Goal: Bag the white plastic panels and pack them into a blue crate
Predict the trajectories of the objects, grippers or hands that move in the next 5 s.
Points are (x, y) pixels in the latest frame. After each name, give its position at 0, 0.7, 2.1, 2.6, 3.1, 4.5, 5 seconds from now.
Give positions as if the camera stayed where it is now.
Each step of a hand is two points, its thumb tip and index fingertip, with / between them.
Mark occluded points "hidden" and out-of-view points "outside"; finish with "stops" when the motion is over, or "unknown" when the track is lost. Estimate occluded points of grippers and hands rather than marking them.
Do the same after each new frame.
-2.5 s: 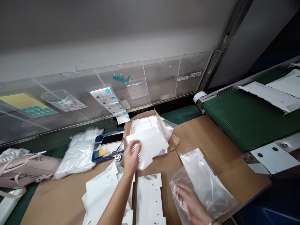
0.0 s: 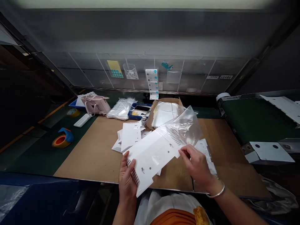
white plastic panel: (152, 155) (165, 158) (198, 154) (201, 155) stops
clear plastic bag: (184, 128) (184, 147) (199, 159) (202, 158) stops
white plastic panel: (284, 107) (284, 107) (284, 107) (284, 107) (270, 103) (133, 141) (137, 138)
left hand: (136, 159)/(129, 151) (152, 166)/(145, 154) (180, 175)/(188, 168) unknown
right hand: (182, 152)/(181, 156) (163, 159)/(161, 163) (210, 155)/(207, 156) (271, 132)/(262, 135) (280, 118)/(270, 116) (174, 146)/(177, 152) (190, 110)/(188, 114)

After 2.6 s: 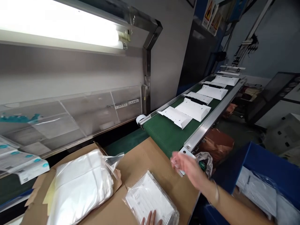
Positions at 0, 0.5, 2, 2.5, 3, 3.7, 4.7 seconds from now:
white plastic panel: (175, 116) (167, 126) hidden hidden hidden hidden hidden
clear plastic bag: (113, 163) (113, 163) (113, 163) (113, 170) outside outside outside
right hand: (177, 160)/(174, 166) (176, 137)/(171, 137) outside (113, 163)/(114, 169) outside unknown

